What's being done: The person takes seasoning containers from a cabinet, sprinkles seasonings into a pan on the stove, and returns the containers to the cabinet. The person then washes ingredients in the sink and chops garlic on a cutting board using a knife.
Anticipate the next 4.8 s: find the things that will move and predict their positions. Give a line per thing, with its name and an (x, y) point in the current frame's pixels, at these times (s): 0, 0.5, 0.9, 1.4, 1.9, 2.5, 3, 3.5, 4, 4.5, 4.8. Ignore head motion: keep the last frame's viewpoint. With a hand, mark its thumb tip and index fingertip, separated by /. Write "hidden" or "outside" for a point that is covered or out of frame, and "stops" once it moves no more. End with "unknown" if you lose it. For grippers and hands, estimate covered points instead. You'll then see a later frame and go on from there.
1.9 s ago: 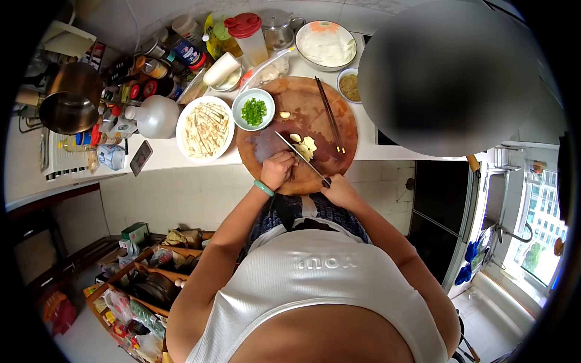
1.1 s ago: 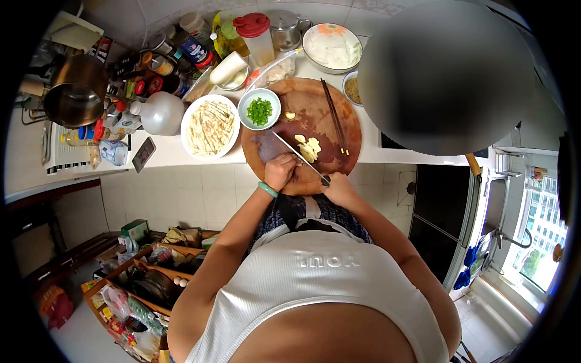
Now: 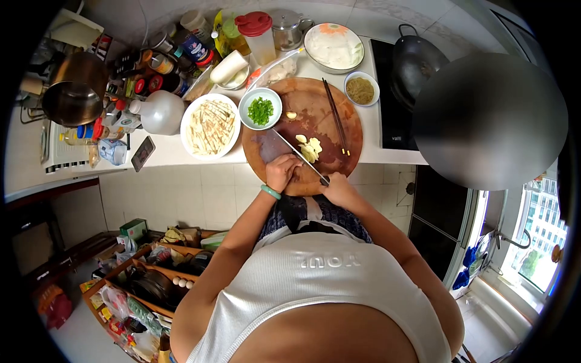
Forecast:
steel cleaver with dark handle: (300, 156) (302, 155) (315, 173) (314, 166) (302, 165) (306, 163) (312, 162) (325, 114) (317, 109) (319, 113) (319, 113)
peeled garlic clove: (291, 115) (291, 115) (287, 119) (280, 124) (295, 166) (293, 162) (295, 161) (285, 153) (293, 146) (398, 186) (465, 228)
left hand: (296, 163)/(297, 162) (297, 162)/(299, 160) (286, 121)/(290, 117) (281, 129)/(283, 124) (291, 168)/(293, 164) (296, 166)/(294, 163) (294, 165)/(292, 159) (288, 158)/(283, 145) (294, 153)/(291, 139) (391, 189)/(400, 177) (459, 229)/(468, 221)
right hand: (321, 187)/(325, 186) (322, 187)/(326, 186) (342, 199)/(347, 197) (335, 197)/(340, 195) (326, 195)/(329, 192) (329, 195)/(333, 193) (331, 196)/(336, 194) (336, 147)/(345, 140) (325, 144)/(335, 132) (400, 191)/(406, 185) (466, 230)/(468, 225)

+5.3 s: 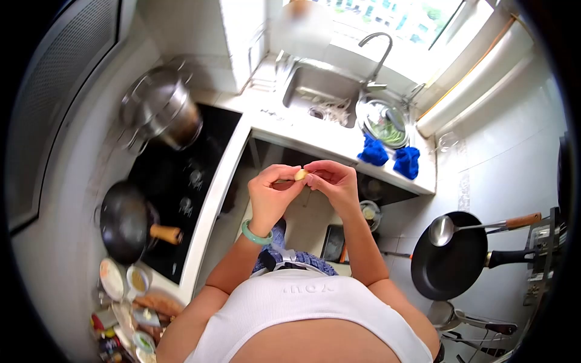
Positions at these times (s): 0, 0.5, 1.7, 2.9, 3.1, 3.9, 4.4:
peeled garlic clove: (300, 174) (338, 87) (334, 68) hidden hidden hidden (208, 199)
left hand: (301, 180)/(299, 168) (340, 89)/(340, 87) (337, 66)/(335, 64) (327, 79)/(328, 79) (322, 79)/(323, 80) (312, 94)/(309, 89) (215, 199)/(209, 194)
right hand: (309, 176)/(306, 168) (356, 93)/(358, 84) (334, 68)/(331, 71) (369, 90)/(364, 96) (375, 90)/(371, 95) (334, 99)/(332, 96) (275, 179)/(270, 174)

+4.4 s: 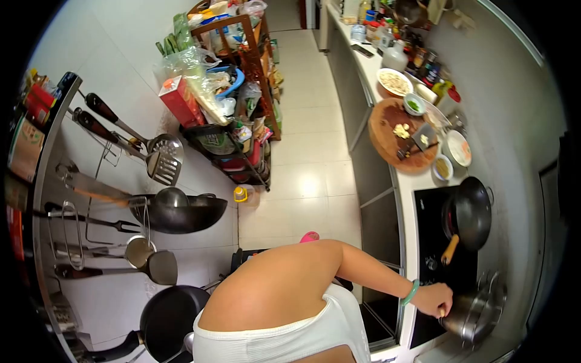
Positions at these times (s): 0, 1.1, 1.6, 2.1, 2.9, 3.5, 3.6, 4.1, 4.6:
peeled garlic clove: (441, 312) hidden hidden hidden hidden hidden hidden (396, 123) (396, 122)
left hand: (437, 315)/(442, 315) (401, 125)/(401, 123) (392, 116)/(393, 115) (392, 119)/(395, 117) (393, 127)/(394, 126) (395, 128)/(394, 126) (396, 128)/(395, 125) (393, 124)/(399, 122) (393, 122)/(397, 121)
right hand: (376, 329)/(379, 330) (398, 192)/(402, 188) (396, 156)/(401, 157) (385, 132)/(392, 136) (398, 147)/(404, 150) (403, 157)/(407, 162) (402, 158)/(407, 163) (398, 149)/(412, 158) (402, 148)/(412, 150)

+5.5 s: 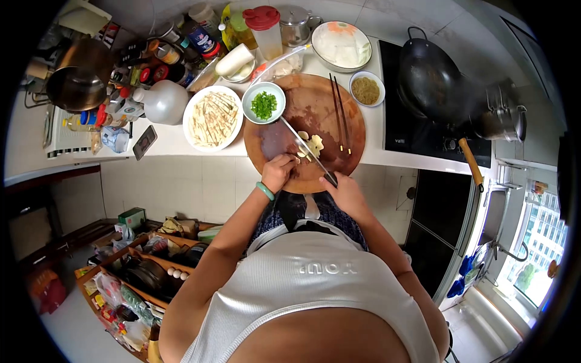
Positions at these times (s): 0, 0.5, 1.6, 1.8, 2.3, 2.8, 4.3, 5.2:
steel cleaver with dark handle: (306, 147) (303, 154) (304, 152) (304, 155) (300, 157) stops
left hand: (291, 167)/(296, 162) (289, 164)/(295, 161) (295, 164)/(300, 157) (295, 165)/(300, 158) (292, 162)/(297, 160) (291, 160)/(296, 160) (292, 161)/(295, 159) (267, 153)/(265, 152)
right hand: (321, 179)/(331, 181) (319, 183)/(327, 184) (322, 183)/(331, 185) (322, 185)/(331, 188) (322, 185)/(327, 185) (319, 183)/(325, 182) (319, 184)/(325, 183) (332, 185)/(340, 182)

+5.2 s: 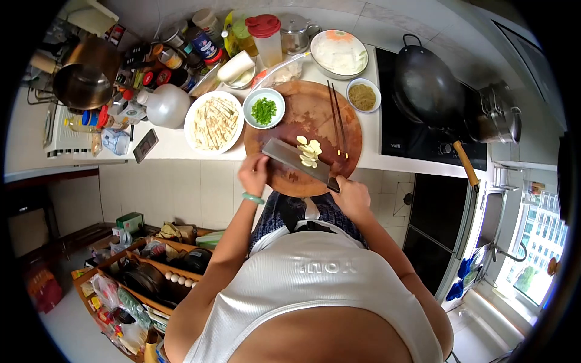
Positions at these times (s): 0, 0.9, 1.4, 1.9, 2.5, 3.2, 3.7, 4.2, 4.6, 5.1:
steel cleaver with dark handle: (298, 161) (305, 173) (302, 178) (310, 179) (331, 154) (324, 150) (323, 153) stops
single garlic slice: (301, 140) (301, 140) (307, 118) (312, 98) stops
left hand: (267, 157)/(265, 156) (308, 172)/(310, 169) (301, 138)/(303, 137) (309, 98)/(311, 95) (296, 156)/(300, 139) (280, 140)/(284, 132) (320, 121)/(326, 108) (320, 124)/(327, 109) unknown
right hand: (330, 188)/(337, 185) (331, 191)/(338, 186) (336, 201)/(343, 193) (343, 204)/(350, 198) (340, 188)/(346, 190) (336, 183)/(343, 187) (329, 177)/(338, 180) stops

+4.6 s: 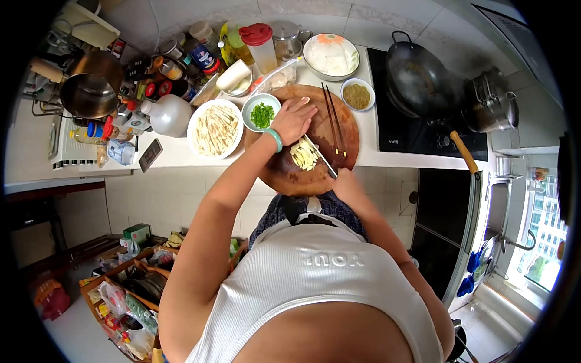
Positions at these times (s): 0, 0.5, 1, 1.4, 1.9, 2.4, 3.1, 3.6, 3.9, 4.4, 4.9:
steel cleaver with dark handle: (317, 152) (317, 152) (313, 144) (317, 140) (317, 147) (302, 147) (304, 149) (304, 152) (305, 152) (303, 151) (300, 147)
right hand: (326, 174)/(336, 177) (327, 175)/(335, 178) (327, 176)/(334, 175) (330, 173)/(340, 182) (330, 179)/(341, 183) (335, 147)/(340, 143) (333, 139)/(326, 135) (335, 141)/(336, 136) (334, 143)/(339, 138) stops

